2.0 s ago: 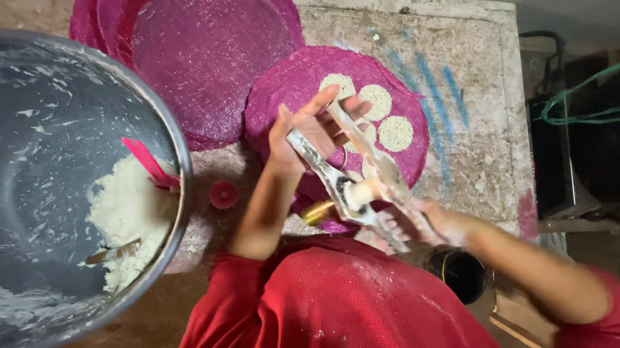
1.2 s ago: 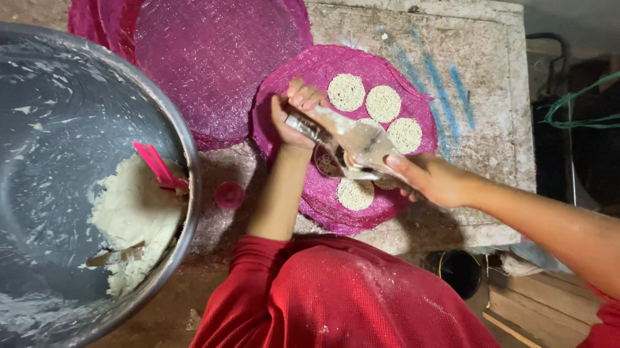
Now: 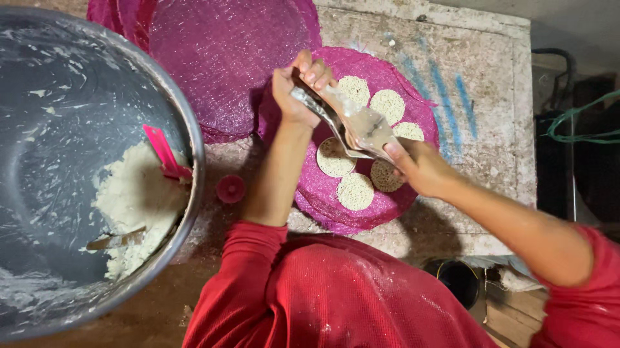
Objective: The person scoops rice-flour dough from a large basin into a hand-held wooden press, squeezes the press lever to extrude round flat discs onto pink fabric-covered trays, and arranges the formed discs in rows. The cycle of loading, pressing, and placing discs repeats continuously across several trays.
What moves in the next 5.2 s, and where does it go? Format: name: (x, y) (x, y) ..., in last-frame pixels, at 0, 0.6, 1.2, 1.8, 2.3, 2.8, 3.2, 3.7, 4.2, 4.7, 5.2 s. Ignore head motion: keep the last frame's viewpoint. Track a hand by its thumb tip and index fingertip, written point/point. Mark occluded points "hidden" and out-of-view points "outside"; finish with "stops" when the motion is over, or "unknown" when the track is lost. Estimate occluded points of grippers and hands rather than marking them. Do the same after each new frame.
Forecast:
wooden dough press with brass nozzle: (360, 130) (449, 149) (473, 154) (348, 102) (339, 103) (321, 94) (332, 85) (343, 82) (392, 81) (450, 124) (467, 138)
white plastic ring mold: (336, 157) (338, 156) (325, 118) (323, 119) (323, 119) (323, 119) (323, 119) (323, 119) (325, 118) (322, 118) (310, 115)
left hand: (290, 61)/(302, 67) (333, 182)/(341, 122) (325, 142)/(313, 75) (255, 39)/(280, 58) (254, 50)/(274, 68) (236, 36)/(258, 53) (247, 31)/(271, 44) (274, 49)/(311, 66) (311, 129)/(317, 94) (315, 144)/(322, 87) (312, 150)/(299, 85)
right hand: (390, 145)/(386, 159) (470, 204)/(433, 178) (486, 206)/(446, 176) (383, 108)/(388, 140) (368, 105)/(383, 130) (352, 103)/(360, 122) (366, 89)/(375, 112) (374, 86)/(379, 113) (417, 100)/(396, 121) (462, 151)/(431, 146) (477, 170)/(445, 160)

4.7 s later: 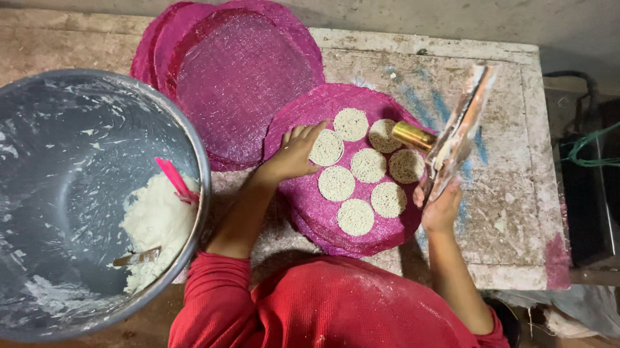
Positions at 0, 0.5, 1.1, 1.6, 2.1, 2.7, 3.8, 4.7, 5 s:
wooden dough press with brass nozzle: (448, 150) (467, 164) (409, 170) outside (135, 290) outside (33, 205) outside outside
white plastic ring mold: (325, 147) (308, 145) (300, 176) stops
metal knife: (137, 257) (137, 257) (137, 257) (137, 257) (134, 257) (131, 258) (103, 208) (40, 271) (111, 221)
left hand: (319, 171)/(324, 119) (311, 177)/(298, 118) (310, 226)/(306, 172) outside/(267, 332) (112, 294)/(121, 282) (4, 250)/outside (48, 223)/outside outside outside
right hand: (461, 177)/(431, 172) (479, 196)/(448, 186) (419, 235)/(411, 226) outside/(305, 323) (188, 280)/(169, 268) (160, 253)/(162, 229) (132, 213)/(113, 199) (98, 247)/(82, 239) (130, 207)/(140, 205)

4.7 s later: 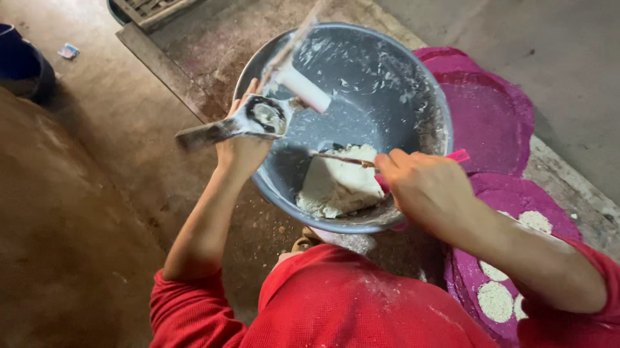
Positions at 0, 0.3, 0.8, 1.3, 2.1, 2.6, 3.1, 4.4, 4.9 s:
wooden dough press with brass nozzle: (269, 106) (276, 120) (274, 121) (318, 137) (309, 120) (314, 105) (458, 289) (592, 318) (536, 292)
pink mesh sheet with dough discs: (518, 253) (518, 253) (518, 253) (518, 253) (518, 253) (518, 253) (518, 253) (505, 263) (567, 269)
metal knife: (349, 160) (329, 153) (316, 173) (378, 164) (345, 141) (336, 166) stops
left hand: (281, 122)/(264, 88) (282, 127)/(269, 101) (283, 126)/(267, 95) (322, 151)/(314, 114) (317, 142)/(314, 122) (323, 150)/(324, 129) (447, 304)/(447, 277) (458, 215)/(451, 203) (511, 199)/(545, 206)
right hand: (386, 175)/(380, 162) (346, 154)/(349, 157) (334, 182)/(333, 183) (404, 173)/(391, 175) (362, 165)/(359, 147) (371, 171)/(370, 138) (520, 336)/(551, 314) outside/(550, 338) (572, 324)/(519, 335)

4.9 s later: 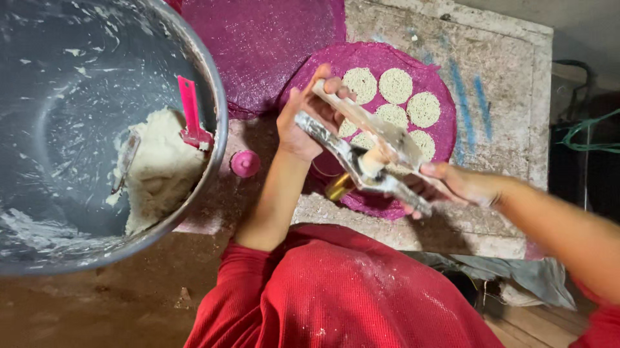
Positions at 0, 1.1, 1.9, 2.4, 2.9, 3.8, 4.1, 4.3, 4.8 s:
wooden dough press with brass nozzle: (373, 159) (344, 128) (349, 125) (428, 147) (407, 93) (245, 32) stops
white plastic ring mold: (327, 159) (327, 159) (327, 159) (331, 156) (294, 160) (275, 202) stops
left hand: (285, 90)/(323, 74) (270, 61)/(282, 67) (282, 59)/(297, 65) (336, 182)/(321, 128) (303, 190)/(274, 138) (304, 144)/(300, 121) (315, 136)/(313, 115) (315, 126)/(319, 107) (326, 119)/(336, 93)
right hand: (418, 164)/(395, 195) (374, 148)/(376, 167) (377, 145)/(379, 161) (448, 194)/(414, 170) (401, 136)/(391, 129) (443, 93)/(454, 85) (449, 109)/(456, 101) (447, 105)/(453, 105) (461, 93)/(463, 92)

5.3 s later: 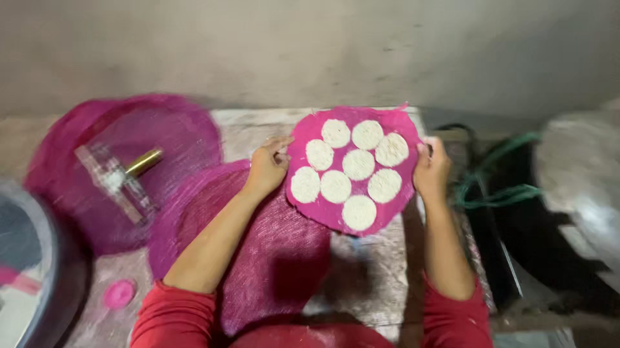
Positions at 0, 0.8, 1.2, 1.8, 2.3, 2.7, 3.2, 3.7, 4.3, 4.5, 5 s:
wooden dough press with brass nozzle: (116, 180) (116, 180) (119, 180) (141, 147) (247, 242) (233, 232) (239, 233) (238, 239) outside outside outside
white plastic ring mold: (145, 340) (145, 340) (145, 340) (171, 293) (211, 263) stops
pink mesh sheet with dough discs: (354, 169) (374, 153) stops
left hand: (285, 154)/(296, 135) (147, 279)/(141, 264) (137, 338)/(120, 323) (157, 290)/(148, 286) (146, 212)/(173, 192) (126, 209)/(140, 220) (144, 205)/(154, 220) (144, 209)/(151, 220) outside outside outside
right hand: (419, 137)/(422, 135) (286, 204)/(286, 189) (112, 225)/(117, 185) (118, 196)/(127, 183) (266, 257)/(267, 285) (237, 241)/(265, 266) (238, 241)/(269, 256) (248, 239)/(276, 263) outside outside outside

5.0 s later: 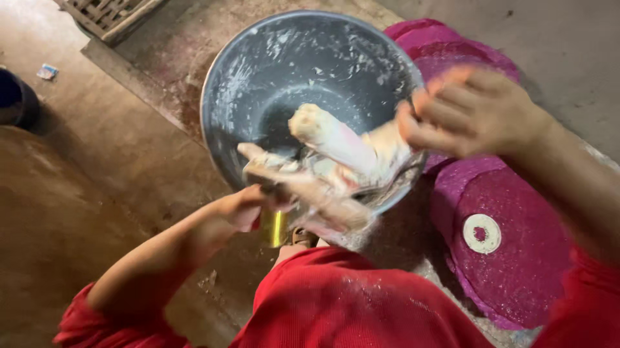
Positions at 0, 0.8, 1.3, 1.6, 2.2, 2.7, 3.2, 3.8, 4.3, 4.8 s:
wooden dough press with brass nozzle: (325, 179) (252, 133) (250, 130) (297, 140) (280, 127) (295, 112) (315, 138) (292, 148) (258, 122) (236, 100)
metal knife: (305, 155) (303, 155) (340, 183) (367, 158) (341, 144) (337, 123) (340, 149) (337, 147) (334, 126) (333, 163)
left hand: (280, 206)/(298, 199) (268, 140)/(247, 113) (268, 138)/(247, 108) (306, 162)/(294, 114) (299, 153)/(293, 125) (303, 134)/(289, 105) (312, 145)/(303, 105) (310, 160)/(313, 130) (283, 138)/(267, 107) (261, 127)/(253, 101)
right hand: (417, 110)/(404, 113) (328, 160)/(331, 162) (362, 194)/(360, 189) (391, 162)/(382, 165) (389, 165)/(381, 151) (360, 156)/(355, 135) (357, 161)/(360, 155) (384, 161)/(372, 148) (372, 151)/(365, 135) (361, 172)/(348, 153)

